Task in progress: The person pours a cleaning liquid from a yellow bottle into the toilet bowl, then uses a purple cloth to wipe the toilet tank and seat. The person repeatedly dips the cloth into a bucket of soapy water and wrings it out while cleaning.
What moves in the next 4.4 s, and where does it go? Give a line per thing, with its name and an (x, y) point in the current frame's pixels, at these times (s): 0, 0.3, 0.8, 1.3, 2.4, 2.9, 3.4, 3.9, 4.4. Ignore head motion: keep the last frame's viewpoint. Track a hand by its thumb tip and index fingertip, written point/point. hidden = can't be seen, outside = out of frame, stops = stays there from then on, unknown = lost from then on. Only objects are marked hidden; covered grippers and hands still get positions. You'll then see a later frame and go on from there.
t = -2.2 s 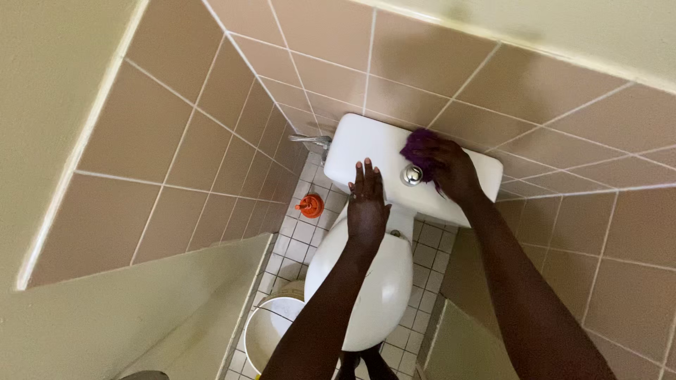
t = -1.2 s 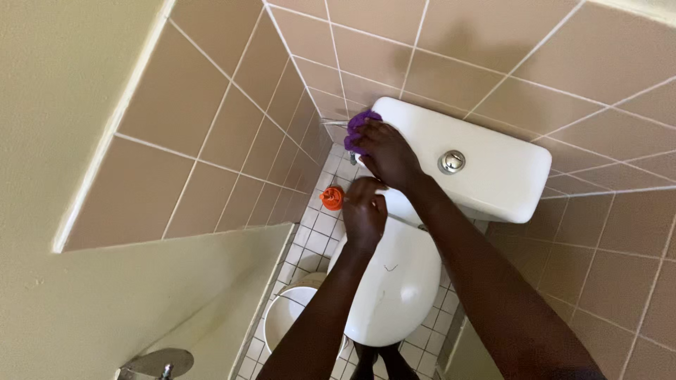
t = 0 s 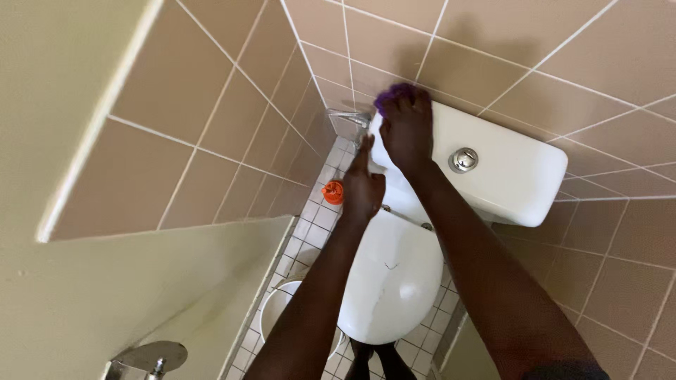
purple cloth: (397, 97) (382, 121) (420, 149) (511, 174) (424, 177) (440, 177) (502, 148) (536, 156) (543, 175)
left hand: (374, 177)/(366, 136) (363, 157)/(351, 135) (391, 158)/(382, 137) (405, 163)/(386, 142) (409, 163)/(389, 143) (408, 160)/(387, 142) (415, 170)/(396, 143) stops
right hand: (389, 124)/(385, 103) (378, 151)/(372, 136) (418, 184)/(411, 159) (500, 205)/(501, 185) (408, 189)/(405, 181) (445, 208)/(431, 195) (483, 173)/(481, 150) (505, 169)/(523, 146) (527, 185)/(546, 167)

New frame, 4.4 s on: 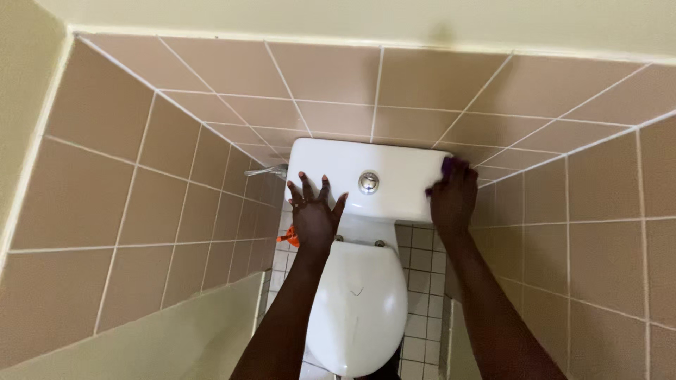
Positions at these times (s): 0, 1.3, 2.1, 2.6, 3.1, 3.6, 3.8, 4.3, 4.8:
purple cloth: (450, 170) (283, 160) (384, 204) (355, 166) (423, 161) (391, 198) (372, 201) (338, 173) (282, 146)
left hand: (346, 196)/(324, 175) (273, 206)/(258, 184) (311, 212)/(303, 188) (325, 217)/(320, 190) (319, 220)/(320, 189) (322, 218)/(320, 191) (322, 215)/(318, 190) (319, 208)/(299, 187) (296, 227)/(285, 193)
right hand: (440, 182)/(451, 162) (283, 185)/(277, 180) (384, 233)/(372, 218) (359, 163)/(354, 163) (417, 180)/(408, 164) (370, 219)/(374, 206) (360, 228)/(358, 215) (324, 200)/(324, 175) (278, 174)/(278, 170)

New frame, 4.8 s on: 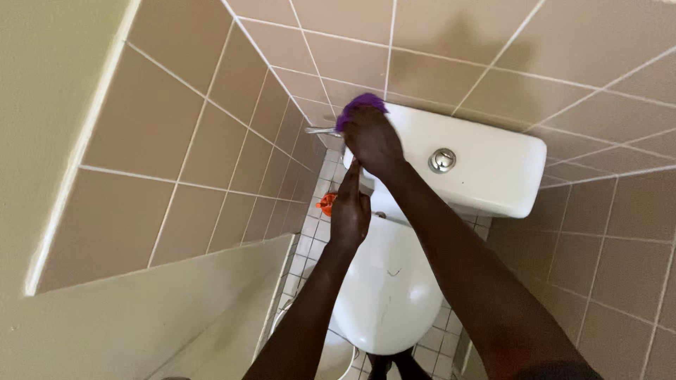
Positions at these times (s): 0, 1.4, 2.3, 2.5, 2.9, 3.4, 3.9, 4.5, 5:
purple cloth: (360, 108) (410, 136) (490, 179) (430, 177) (378, 174) (383, 134) (402, 101) (380, 141) (462, 181)
left hand: (359, 197)/(356, 159) (394, 191)/(390, 159) (384, 188)/(382, 157) (391, 181)/(386, 153) (356, 169)/(349, 148) (356, 169)/(350, 147) (349, 167)/(341, 153) (332, 153)/(332, 144) (371, 171)/(362, 145)
right hand: (349, 138)/(349, 133) (399, 123)/(389, 118) (458, 188)/(485, 169) (417, 197)/(412, 171) (373, 180)/(382, 158) (370, 166)/(365, 145) (378, 119)/(379, 96) (364, 171)/(349, 150) (446, 211)/(437, 202)

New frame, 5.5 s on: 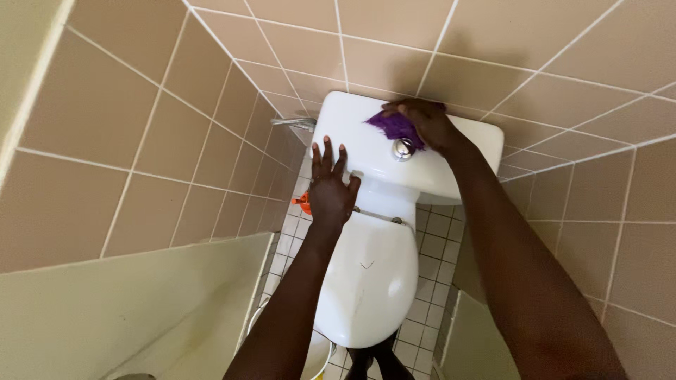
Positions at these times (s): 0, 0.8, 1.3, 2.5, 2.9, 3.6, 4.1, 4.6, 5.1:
purple cloth: (396, 126) (409, 134) (416, 158) (417, 199) (386, 187) (342, 177) (353, 181) (387, 203) (305, 296)
left hand: (356, 177)/(341, 146) (349, 177)/(337, 141) (347, 177)/(338, 143) (332, 178)/(332, 144) (325, 183)/(330, 154) (310, 221)/(314, 208) (310, 210)/(311, 198) (325, 217)/(330, 199) (276, 303)/(271, 292)
right hand: (401, 109)/(388, 112) (394, 152)/(406, 127) (413, 187)/(402, 165) (400, 210)/(421, 196) (383, 203)/(374, 192) (333, 189)/(323, 178) (343, 197)/(328, 185) (375, 222)/(367, 212) (310, 294)/(304, 281)

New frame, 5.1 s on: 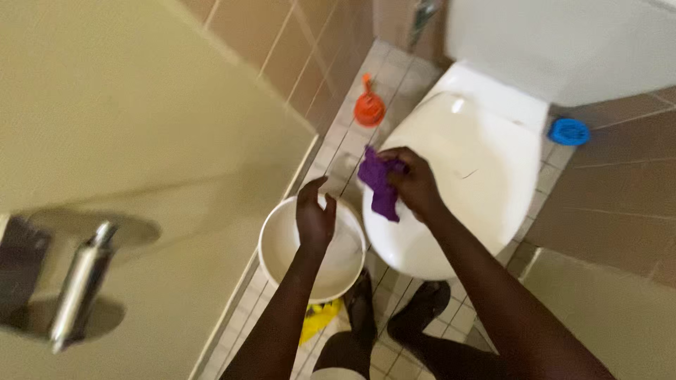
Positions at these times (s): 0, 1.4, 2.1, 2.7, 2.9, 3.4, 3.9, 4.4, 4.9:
purple cloth: (379, 182) (289, 303) outside (516, 46) outside (545, 10) outside outside (505, 53)
white plastic bucket: (312, 248) (268, 308) hidden hidden hidden hidden hidden hidden hidden
left hand: (329, 194)/(324, 178) outside (463, 35)/outside outside outside outside outside (421, 15)/outside (430, 32)/(435, 11)
right hand: (387, 178)/(381, 159) (284, 304)/(293, 280) (526, 8)/outside (517, 56)/(515, 40) (550, 3)/outside (529, 33)/(540, 25) (444, 37)/(441, 19) outside (494, 89)/(488, 73)

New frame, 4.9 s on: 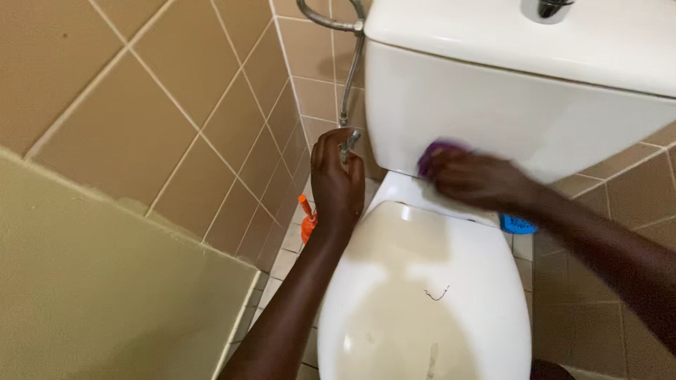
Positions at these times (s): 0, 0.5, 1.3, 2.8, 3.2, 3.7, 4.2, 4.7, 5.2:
purple cloth: (438, 157) (454, 149) (493, 183) outside (569, 153) (592, 108) (617, 82) (606, 128) (512, 187)
left hand: (351, 152)/(350, 132) (432, 130)/(444, 105) (469, 89)/(522, 45) (670, 91)/outside outside outside outside outside outside
right hand: (442, 193)/(429, 179) (440, 185)/(421, 171) (463, 211)/(454, 194) outside (591, 136)/(594, 125) (603, 95)/(602, 87) (626, 72)/(623, 60) (612, 133)/(599, 125) (539, 164)/(528, 157)

